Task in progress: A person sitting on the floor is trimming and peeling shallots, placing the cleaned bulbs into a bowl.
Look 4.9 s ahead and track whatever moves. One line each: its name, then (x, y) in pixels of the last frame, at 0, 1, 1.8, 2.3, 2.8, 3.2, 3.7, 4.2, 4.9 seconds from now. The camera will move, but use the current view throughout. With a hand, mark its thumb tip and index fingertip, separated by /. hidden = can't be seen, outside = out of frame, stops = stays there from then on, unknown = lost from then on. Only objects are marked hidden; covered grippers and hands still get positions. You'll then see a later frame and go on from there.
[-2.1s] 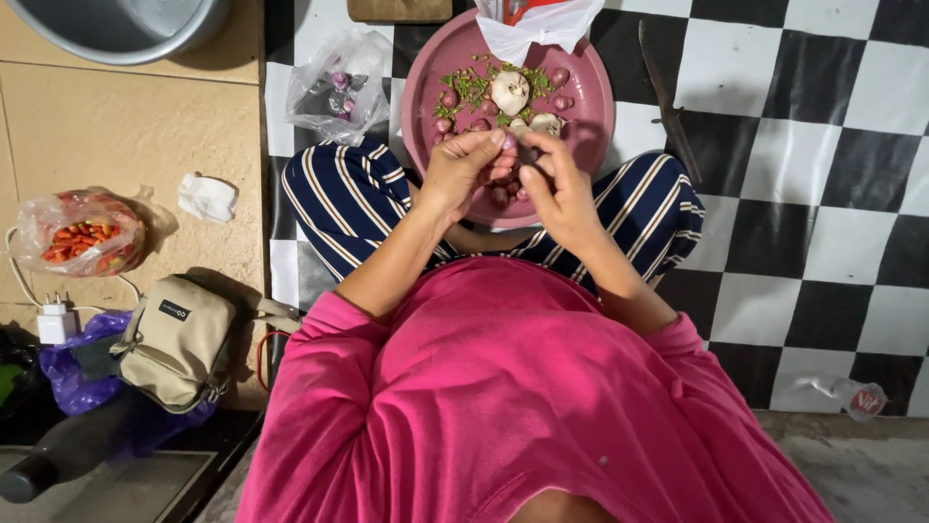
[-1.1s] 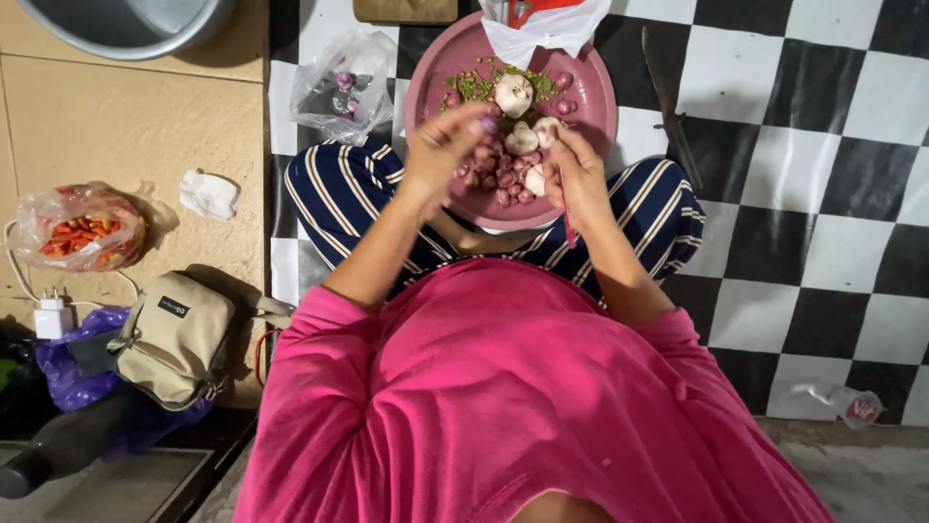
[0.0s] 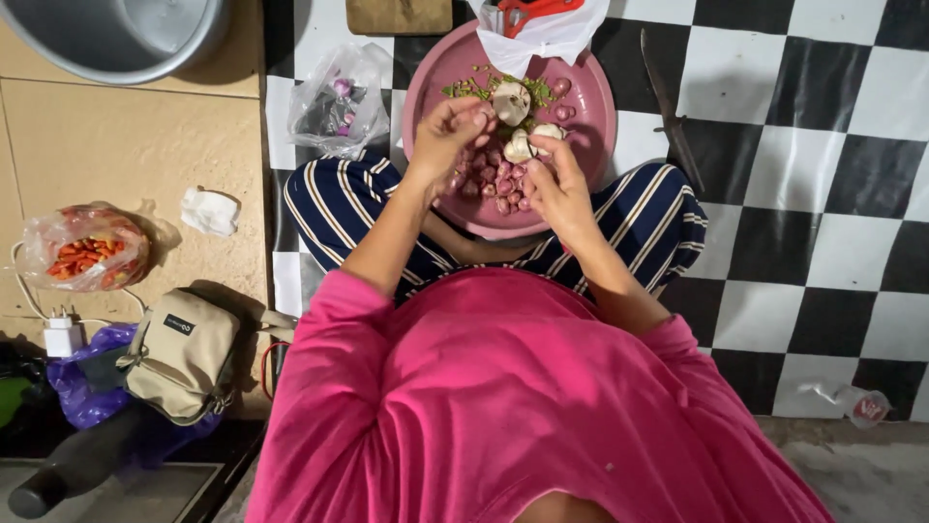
small knife with red handle: (549, 177) (536, 171) (549, 201) (564, 200) (537, 181) (538, 178) (560, 198) (555, 190) (530, 184)
small purple shallot: (486, 115) (508, 144) (519, 147) (509, 146) (508, 146) (512, 155) (511, 161) (500, 146) (506, 150)
left hand: (479, 120)/(478, 102) (510, 155)/(503, 132) (521, 159)/(518, 129) (498, 149)/(508, 122) (499, 150)/(503, 130) (507, 161)/(508, 141) (507, 165)/(511, 127) (492, 154)/(499, 126) (502, 157)/(505, 133)
right hand: (532, 168)/(529, 140) (521, 168)/(519, 142) (539, 158)/(538, 151) (558, 145)/(551, 126) (524, 176)/(520, 134) (529, 168)/(524, 152) (559, 140)/(548, 142) (543, 162)/(544, 144) (521, 181)/(518, 142)

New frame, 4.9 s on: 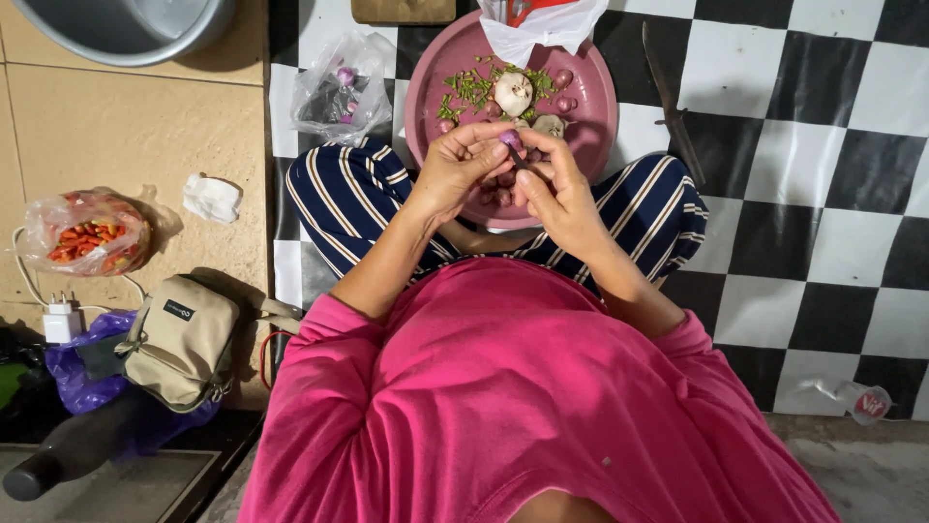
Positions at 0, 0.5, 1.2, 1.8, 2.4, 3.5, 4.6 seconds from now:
small knife with red handle: (533, 174) (537, 171) (554, 197) (551, 174) (534, 167) (532, 171) (540, 208)
right hand: (524, 172)/(521, 132) (524, 171)/(525, 141) (553, 145)/(545, 140) (538, 158)/(541, 134) (521, 166)/(514, 138) (520, 168)/(519, 133) (517, 162)/(516, 131)

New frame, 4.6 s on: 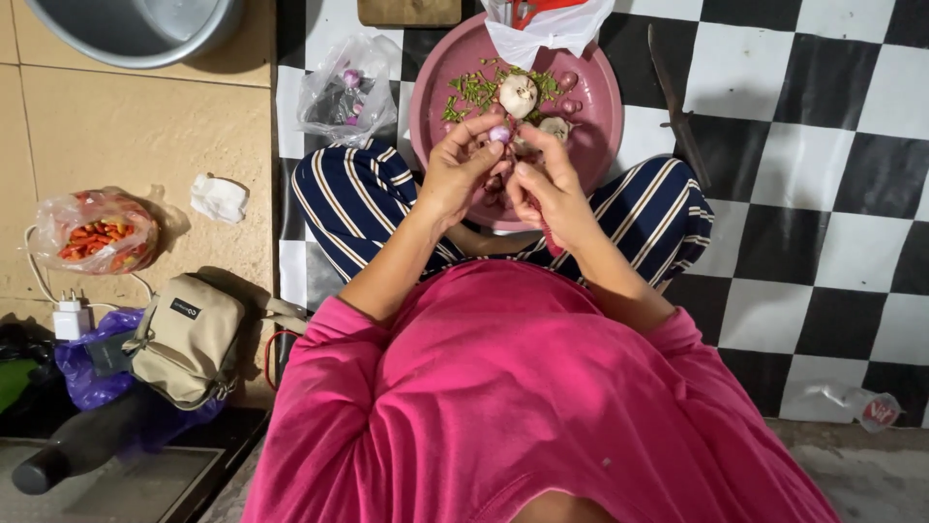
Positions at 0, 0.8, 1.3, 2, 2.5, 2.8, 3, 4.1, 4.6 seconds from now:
small knife with red handle: (544, 211) (545, 204) (530, 185) (524, 219) (506, 217) (511, 217) (516, 215) (553, 200) (527, 152)
small purple shallot: (499, 135) (477, 134) (405, 133) hidden hidden hidden hidden hidden hidden
small purple shallot: hidden hidden hidden hidden hidden hidden hidden (479, 96) (489, 114)
left hand: (501, 145)/(497, 118) (479, 144)/(479, 117) (421, 150)/(410, 127) (357, 129)/(354, 128) (363, 134)/(347, 133) (363, 128)/(351, 130) (367, 126)/(360, 133) (484, 104)/(482, 80) (486, 123)/(488, 91)
right hand: (522, 165)/(521, 134) (539, 148)/(534, 138) (509, 161)/(510, 155) (489, 183)/(489, 187) (477, 192)/(476, 196) (481, 189)/(480, 194) (488, 188)/(488, 188) (537, 146)/(537, 137) (507, 139)/(502, 105)

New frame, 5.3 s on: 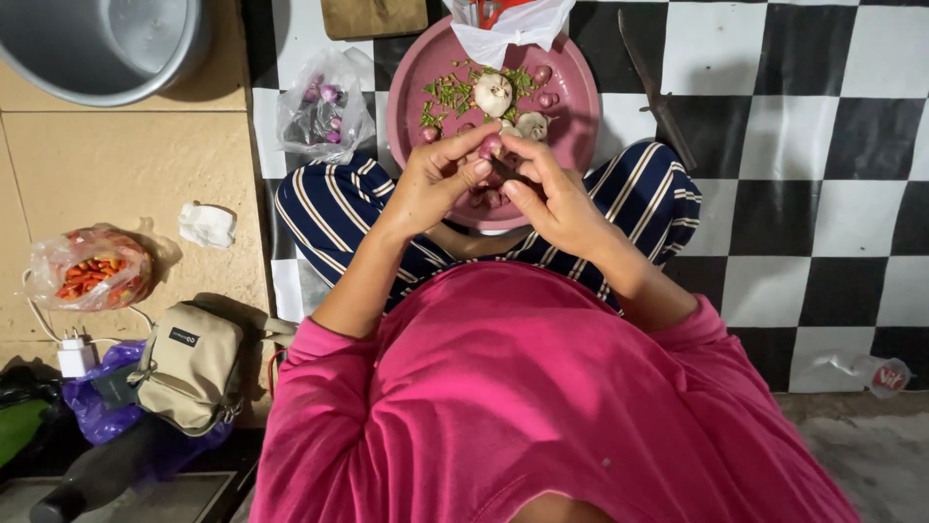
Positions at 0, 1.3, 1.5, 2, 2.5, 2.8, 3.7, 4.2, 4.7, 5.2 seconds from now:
small knife with red handle: (515, 177) (534, 186) (545, 182) (547, 168) (523, 170) (519, 168) (541, 194) (528, 186) (534, 190) (526, 184)
left hand: (490, 168)/(494, 126) (499, 159)/(495, 126) (502, 160)/(503, 121) (486, 145)/(490, 118) (489, 155)/(484, 124) (496, 157)/(487, 117) (483, 154)/(478, 121) (502, 143)/(499, 115) (482, 134)/(482, 117) (483, 138)/(481, 123)
right hand: (503, 186)/(496, 137) (529, 149)/(506, 146) (554, 132)/(531, 132) (532, 154)/(537, 132) (510, 169)/(502, 122) (505, 167)/(501, 122) (544, 126)/(536, 160) (523, 133)/(514, 131) (516, 151)/(513, 128) (511, 151)/(497, 131)

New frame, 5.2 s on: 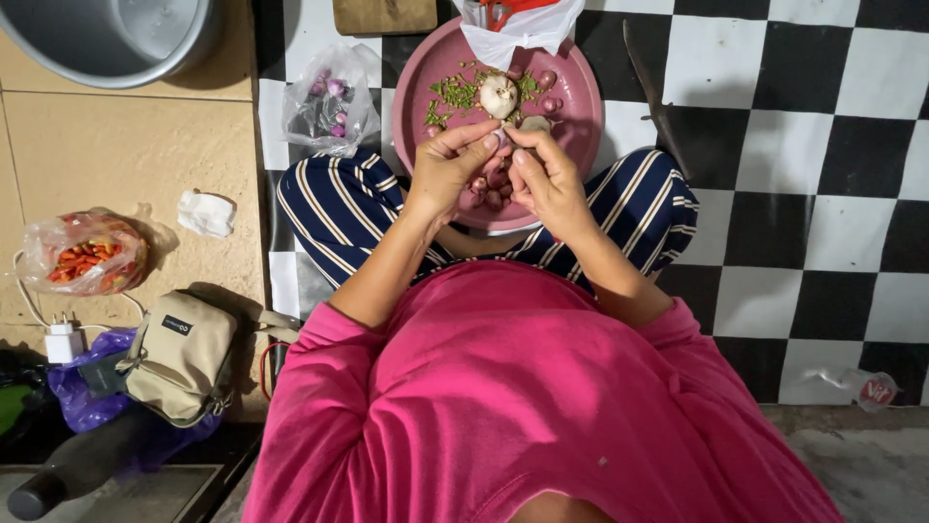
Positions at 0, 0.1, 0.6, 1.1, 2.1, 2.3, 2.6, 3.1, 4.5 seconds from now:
small knife with red handle: (534, 186) (539, 196) (544, 196) (527, 173) (554, 187) (548, 173) (522, 170) (547, 200) (554, 222)
small purple shallot: (498, 138) (497, 138) (497, 136) (498, 131) (500, 139) (495, 138) (495, 138) (497, 144) (215, 175)
left hand: (493, 139)/(491, 123) (491, 139)/(491, 122) (493, 141)/(493, 119) (488, 138)/(492, 117) (492, 144)/(501, 117) (489, 143)/(495, 119) (489, 146)/(492, 126) (494, 148)/(496, 121) (220, 175)/(202, 166)
right hand: (521, 152)/(507, 132) (524, 149)/(509, 131) (534, 144)/(520, 123) (512, 165)/(511, 126) (552, 139)/(539, 110) (533, 155)/(527, 135) (507, 171)/(502, 135) (537, 154)/(518, 126) (537, 179)/(536, 171)

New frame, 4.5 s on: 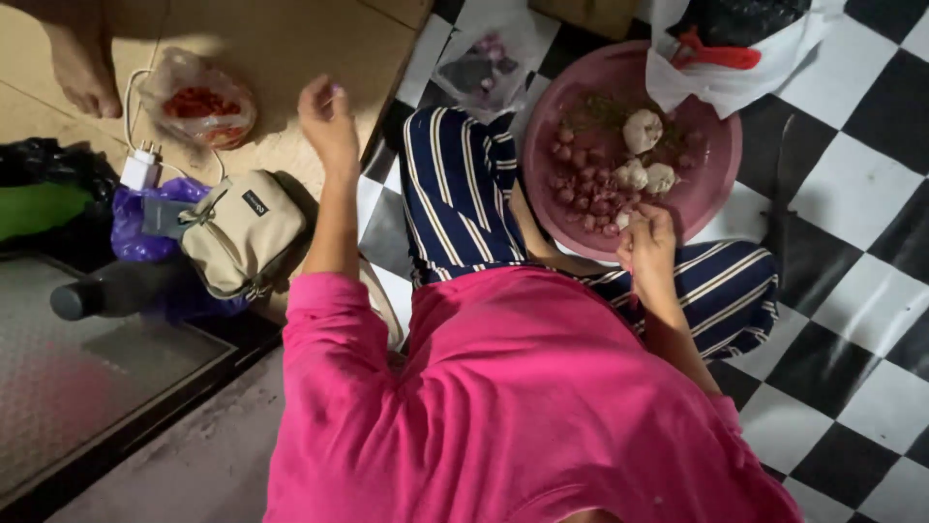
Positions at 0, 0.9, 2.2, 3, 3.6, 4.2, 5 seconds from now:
small knife with red handle: (634, 261) (634, 266) (666, 252) (644, 223) (653, 245) (652, 259) (652, 213)
small purple shallot: hidden hidden (662, 117) (629, 164) (634, 166) (634, 161) (634, 155)
left hand: (339, 93)/(327, 78) (557, 46)/outside (651, 127)/(669, 105) (617, 173)/(625, 140) (628, 176)/(636, 149) (590, 170)/(613, 151) (624, 171)/(637, 142)
right hand: (637, 216)/(636, 208) (643, 216)/(647, 210) (682, 213)/(681, 205) (638, 202)/(655, 157) (669, 190)/(655, 160) (671, 189)/(655, 162) (638, 202)/(663, 153)

